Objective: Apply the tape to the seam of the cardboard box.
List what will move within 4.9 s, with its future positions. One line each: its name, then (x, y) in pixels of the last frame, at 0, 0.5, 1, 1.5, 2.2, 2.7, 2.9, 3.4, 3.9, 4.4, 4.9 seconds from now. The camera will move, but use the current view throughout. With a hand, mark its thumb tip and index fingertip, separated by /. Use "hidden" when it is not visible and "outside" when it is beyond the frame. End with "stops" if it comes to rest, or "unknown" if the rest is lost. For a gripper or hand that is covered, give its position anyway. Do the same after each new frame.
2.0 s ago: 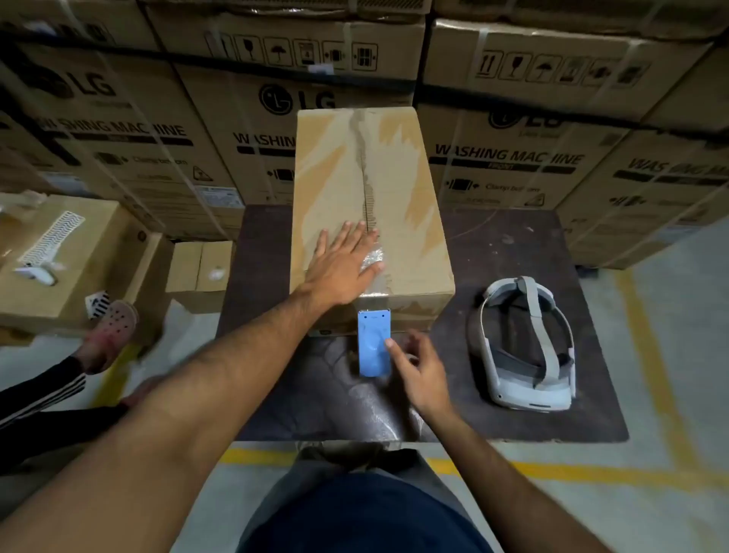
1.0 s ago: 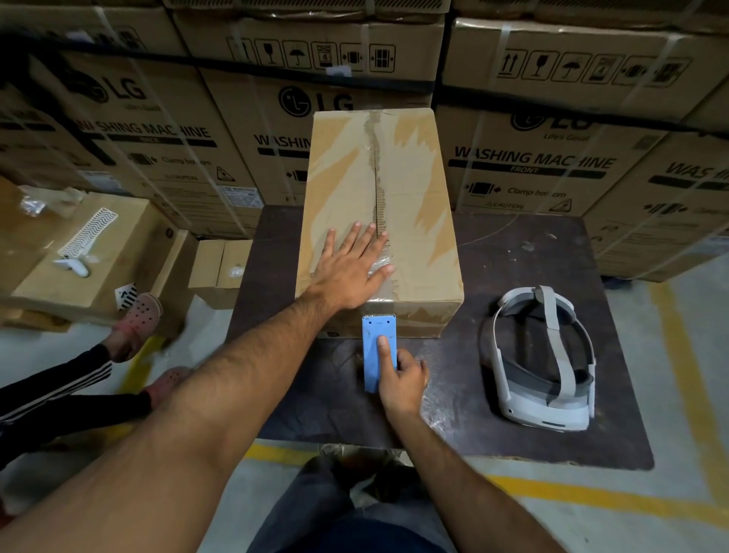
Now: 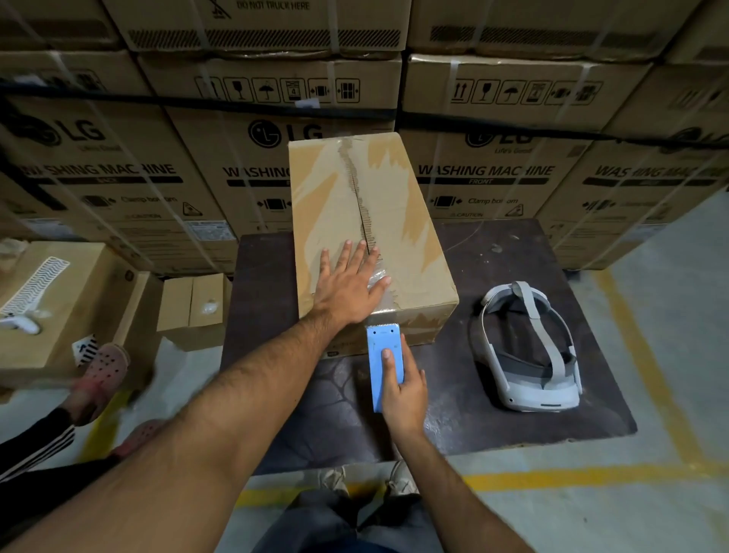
blue tape dispenser with clear tape roll: (384, 366) (387, 367) (387, 366) (389, 365) (393, 375) (392, 371) (395, 377) (393, 383) (393, 374) (400, 393) (398, 379)
left hand: (386, 275)/(373, 244) (385, 275)/(373, 243) (385, 275)/(373, 243) (385, 275)/(373, 245) (387, 277)/(373, 247) (385, 276)/(372, 246) (386, 276)/(372, 246) (387, 277)/(374, 247) (385, 275)/(373, 246) (386, 273)/(374, 243) (390, 310)/(385, 260)
right hand: (388, 352)/(400, 338) (389, 350)/(394, 339) (392, 351)/(395, 339) (395, 345)/(396, 339) (400, 360)/(402, 348) (399, 345)/(392, 353) (402, 356)/(396, 353) (398, 370)/(399, 357) (398, 354)/(390, 365) (405, 378)/(399, 390) (407, 363)/(404, 354)

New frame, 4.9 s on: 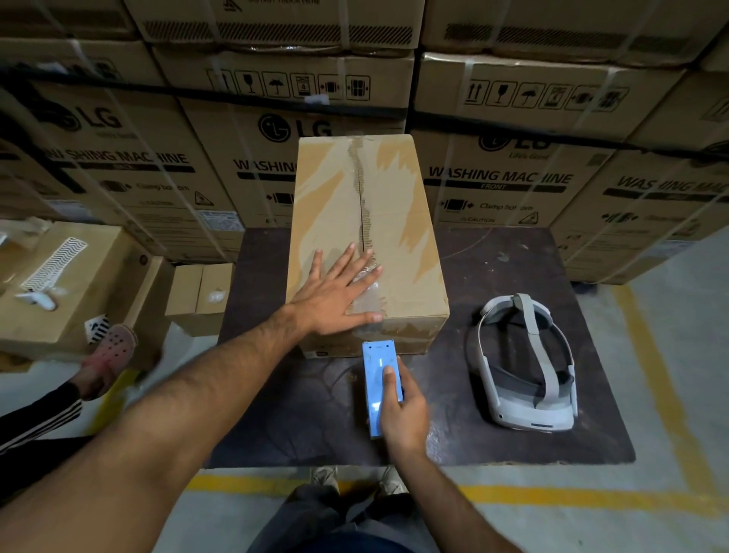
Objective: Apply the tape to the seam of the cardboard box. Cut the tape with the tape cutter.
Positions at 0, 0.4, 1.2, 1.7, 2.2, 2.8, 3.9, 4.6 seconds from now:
blue tape dispenser with clear tape roll: (380, 385) (383, 391) (390, 381) (387, 322) (389, 267) (352, 229) (369, 232) (379, 218)
left hand: (378, 315)/(378, 263) (379, 316)/(377, 263) (379, 330)/(376, 263) (381, 325)/(373, 262) (370, 318)/(352, 257) (333, 235)/(335, 215) (353, 229)/(363, 219) (392, 227)/(362, 198)
right hand: (391, 370)/(390, 360) (393, 374)/(392, 365) (403, 366)/(403, 351) (395, 319)/(414, 294) (396, 261)/(415, 241) (357, 221)/(371, 202) (381, 224)/(384, 196) (385, 203)/(390, 192)

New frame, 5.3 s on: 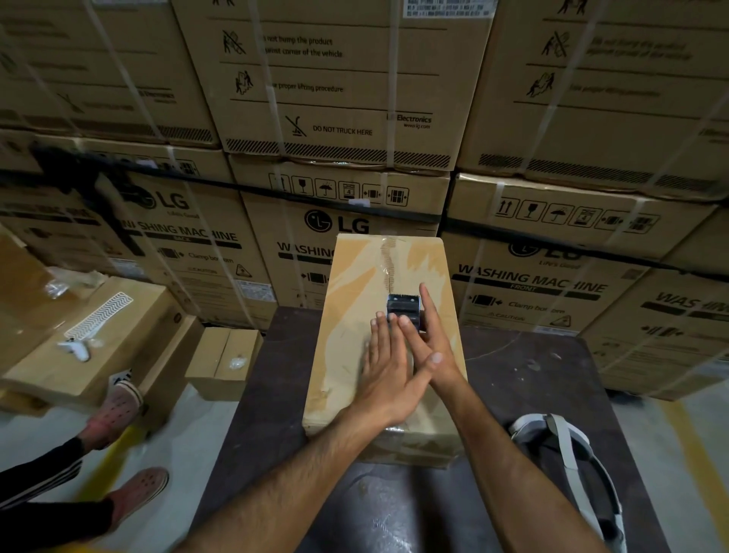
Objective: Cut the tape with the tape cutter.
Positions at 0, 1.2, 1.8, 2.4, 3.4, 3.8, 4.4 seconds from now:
blue tape dispenser with clear tape roll: (404, 319) (406, 335) (404, 337) (401, 337) (406, 341) stops
left hand: (439, 352)/(390, 314) (431, 351)/(391, 315) (405, 340)/(390, 354) (407, 339)/(395, 356) (414, 354)/(403, 363) (419, 338)/(403, 374) (421, 359)/(416, 365)
right hand: (395, 318)/(417, 286) (413, 317)/(414, 313) (415, 313)/(416, 313) (409, 316)/(413, 313) (415, 293)/(416, 300) (412, 292)/(415, 295) (415, 285)/(417, 286)

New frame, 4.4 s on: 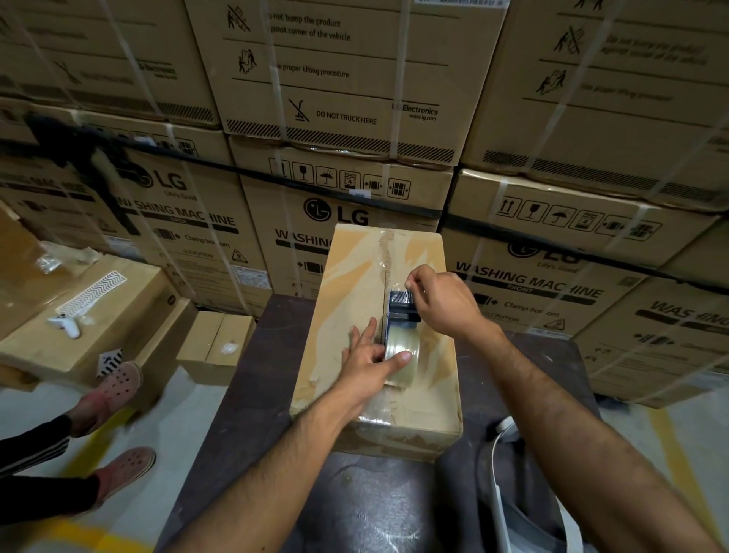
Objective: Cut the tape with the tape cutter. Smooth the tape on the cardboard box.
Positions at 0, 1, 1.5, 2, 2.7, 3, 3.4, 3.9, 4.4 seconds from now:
blue tape dispenser with clear tape roll: (402, 337) (401, 342) (400, 343) (400, 342) (395, 332) (398, 329) (407, 309) (406, 322) (398, 341)
left hand: (412, 354)/(407, 359) (413, 350)/(412, 356) (408, 357)/(408, 356) (407, 352)/(399, 358) (398, 289)/(399, 274) (412, 295)/(378, 266) (411, 330)/(392, 283) (421, 327)/(386, 287) (391, 294)/(382, 272)
right hand: (411, 279)/(412, 280) (411, 276)/(409, 281) (409, 276)/(409, 279) (410, 277)/(409, 281) (416, 271)/(412, 272) (415, 261)/(415, 264) (409, 267)/(406, 271) (397, 285)/(395, 284) (402, 284)/(400, 282)

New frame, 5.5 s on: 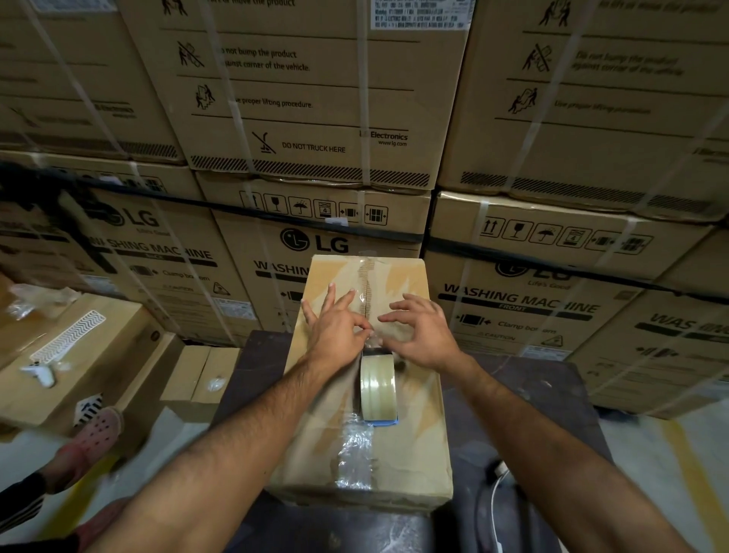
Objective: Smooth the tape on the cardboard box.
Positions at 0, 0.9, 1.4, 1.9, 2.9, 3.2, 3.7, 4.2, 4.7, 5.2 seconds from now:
left hand: (372, 332)/(373, 329) (371, 337)/(377, 345) (379, 336)/(376, 343) (369, 335)/(373, 341) (377, 339)/(372, 342) (374, 341)/(373, 346) (362, 331)/(373, 315) (387, 353)/(379, 308) (370, 359)/(360, 316) (348, 404)/(338, 359)
right hand: (382, 339)/(381, 319) (390, 343)/(390, 341) (388, 338)/(383, 335) (388, 340)/(384, 331) (379, 341)/(378, 340) (381, 341)/(381, 344) (380, 337)/(376, 329) (389, 337)/(402, 300) (345, 419)/(365, 348) (360, 415)/(384, 343)

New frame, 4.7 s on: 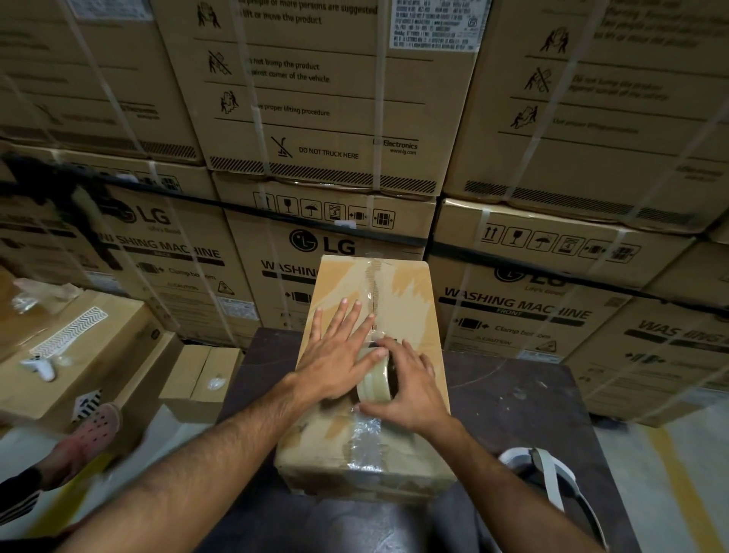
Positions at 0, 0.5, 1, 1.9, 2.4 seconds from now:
blue tape dispenser with clear tape roll: (378, 376) (394, 366) (472, 353) (473, 398) (476, 409)
left hand: (383, 348)/(371, 309) (361, 390)/(350, 350) (370, 411)/(353, 361) stops
right hand: (358, 405)/(376, 340) (371, 401)/(394, 335) (459, 389)/(466, 330) (458, 420)/(452, 393) (459, 429)/(452, 404)

